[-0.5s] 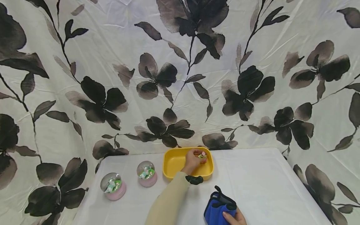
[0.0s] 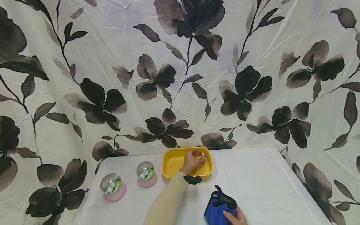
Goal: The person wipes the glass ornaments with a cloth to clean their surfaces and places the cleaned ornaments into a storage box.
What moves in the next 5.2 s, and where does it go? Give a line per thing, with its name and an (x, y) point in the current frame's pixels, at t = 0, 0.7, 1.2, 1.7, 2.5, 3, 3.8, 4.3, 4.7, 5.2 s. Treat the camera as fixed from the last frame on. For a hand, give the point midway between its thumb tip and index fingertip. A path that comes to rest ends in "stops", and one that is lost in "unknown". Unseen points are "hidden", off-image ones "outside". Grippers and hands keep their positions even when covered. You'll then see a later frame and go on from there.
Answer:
small pink-based snow globe: hidden (163, 203) (163, 203) (163, 203) (162, 202) (160, 201) (170, 201) (174, 201) (182, 201) (181, 203)
blue cloth with black trim: (220, 209) (217, 214) (215, 216) (214, 218) (213, 222) (213, 220) (213, 219) (209, 214) (208, 209) (195, 212)
left hand: (195, 154) (182, 164) (159, 187) (151, 200) (157, 202) (156, 199) (164, 201) (169, 199) (174, 200) (176, 201)

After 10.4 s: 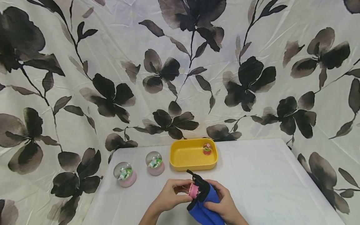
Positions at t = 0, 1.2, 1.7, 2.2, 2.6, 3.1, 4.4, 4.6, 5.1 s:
small pink-based snow globe: (195, 191) (194, 191) (194, 192) (194, 192) (193, 189) hidden (195, 192) (196, 194) (194, 200)
left hand: (189, 188) (191, 190) (192, 190) (190, 189) (190, 190) (191, 193) (189, 190) (190, 193) (188, 198)
right hand: (198, 189) (196, 188) (196, 188) (196, 187) (199, 183) (199, 184) (200, 186) (199, 188) (195, 196)

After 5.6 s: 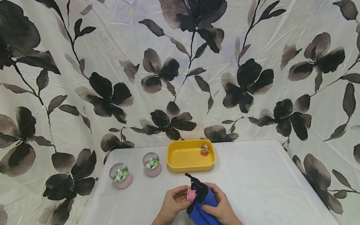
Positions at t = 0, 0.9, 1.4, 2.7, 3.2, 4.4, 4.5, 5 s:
small pink-based snow globe: (192, 196) (189, 203) (190, 195) (192, 198) (179, 201) (192, 201) (191, 202) (189, 204)
left hand: (186, 193) (186, 201) (187, 197) (188, 197) (174, 193) (188, 197) (188, 198) (186, 202)

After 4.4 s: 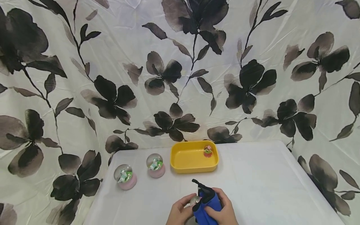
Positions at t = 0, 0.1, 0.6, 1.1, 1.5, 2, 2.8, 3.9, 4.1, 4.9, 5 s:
small pink-based snow globe: (196, 202) (195, 203) (193, 205) (196, 204) (196, 201) (191, 204) (188, 207) (194, 204) stops
blue cloth with black trim: (207, 205) (208, 205) (205, 207) (205, 208) (206, 207) (202, 208) (200, 209) (207, 207) stops
left hand: (192, 198) (192, 199) (190, 203) (189, 201) (190, 199) (187, 202) (186, 205) (191, 204) stops
right hand: (200, 196) (200, 196) (198, 198) (197, 202) (198, 199) (195, 198) (193, 201) (198, 197) stops

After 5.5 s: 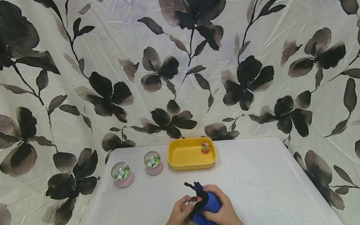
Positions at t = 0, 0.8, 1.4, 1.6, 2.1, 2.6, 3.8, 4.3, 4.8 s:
small pink-based snow globe: (195, 201) (195, 203) (194, 199) (197, 194) (198, 188) (200, 186) (190, 148) (192, 145) (194, 147)
blue cloth with black trim: (205, 204) (208, 204) (207, 202) (209, 200) (211, 195) (213, 197) (220, 200) stops
left hand: (191, 202) (194, 201) (193, 197) (194, 192) (195, 187) (195, 184) (187, 145) (188, 142) (191, 143)
right hand: (197, 198) (202, 191) (200, 191) (200, 188) (203, 181) (208, 183) (215, 187) (214, 188) unknown

